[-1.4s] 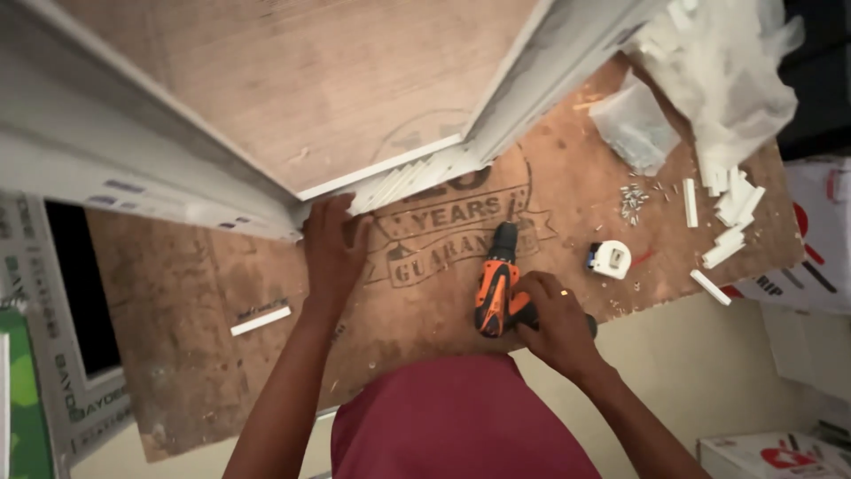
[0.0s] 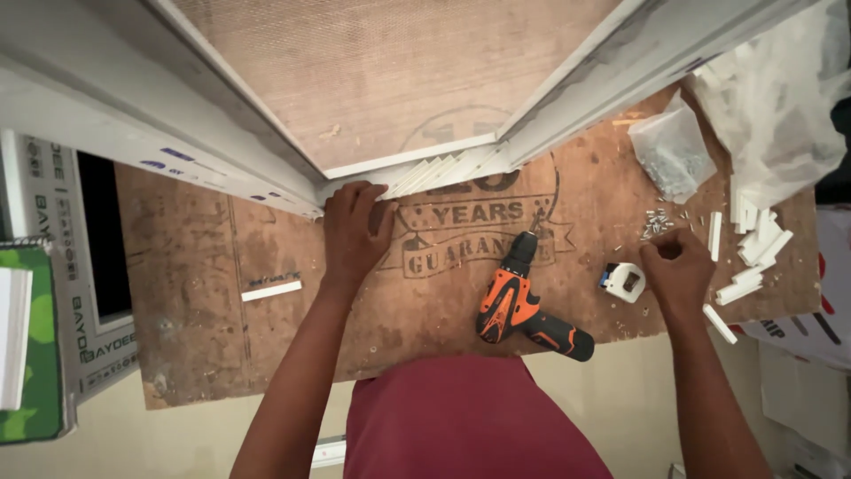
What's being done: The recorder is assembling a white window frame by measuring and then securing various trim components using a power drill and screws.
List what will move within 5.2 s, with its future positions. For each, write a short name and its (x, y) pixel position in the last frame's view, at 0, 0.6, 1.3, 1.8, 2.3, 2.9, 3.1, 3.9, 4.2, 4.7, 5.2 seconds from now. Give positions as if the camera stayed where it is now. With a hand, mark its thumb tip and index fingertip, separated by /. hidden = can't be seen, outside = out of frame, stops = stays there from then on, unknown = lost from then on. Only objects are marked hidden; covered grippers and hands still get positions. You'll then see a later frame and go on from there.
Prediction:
orange and black cordless drill: (509, 303) (509, 303) (509, 303) (507, 304) (523, 312) (482, 195) (464, 159) (440, 147) (441, 147) (439, 143) (415, 148)
small metal screw: hidden (540, 209) (540, 212) (535, 213) (528, 214) (370, 207) (365, 189) (359, 190) (359, 189) (360, 188) hidden
left hand: (391, 208)/(382, 187) (377, 203)/(372, 182) (379, 203)/(374, 181) (382, 206)/(374, 184) (391, 210)/(375, 184) (385, 201)/(366, 184) (383, 204)/(365, 188) stops
right hand: (646, 245)/(654, 241) (550, 201)/(548, 193) (547, 203)/(546, 196) (512, 344)/(524, 261) (521, 342)/(538, 282) (486, 248)/(491, 188) (467, 209)/(464, 150) (440, 188)/(455, 148) (438, 188)/(453, 146) (437, 186)/(454, 143) (411, 191)/(430, 140)

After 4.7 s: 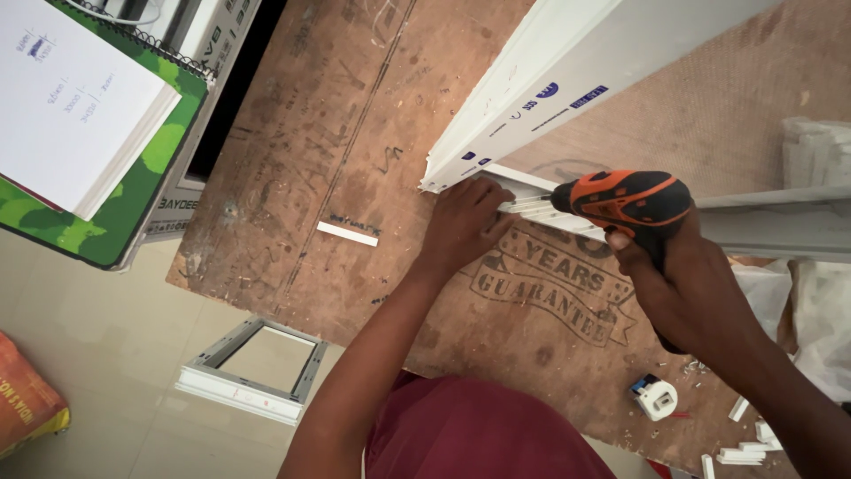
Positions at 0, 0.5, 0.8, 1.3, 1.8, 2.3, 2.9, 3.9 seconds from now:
orange and black cordless drill: (628, 202) (619, 198) (620, 199) (616, 199) (615, 203) (615, 206) (593, 343) (560, 352)
left hand: (515, 217)/(508, 200) (515, 220)/(508, 204) (515, 220)/(508, 204) (515, 216)/(509, 203) (514, 218)/(509, 203) (513, 219)/(510, 204) (500, 215)/(515, 196) (519, 225)/(532, 201)
right hand: (619, 239)/(643, 210) (608, 234)/(640, 199) (608, 234)/(638, 201) (604, 237)/(635, 203) (597, 238)/(639, 205) (609, 248)/(641, 210) (603, 378)/(619, 340) (555, 389)/(578, 354)

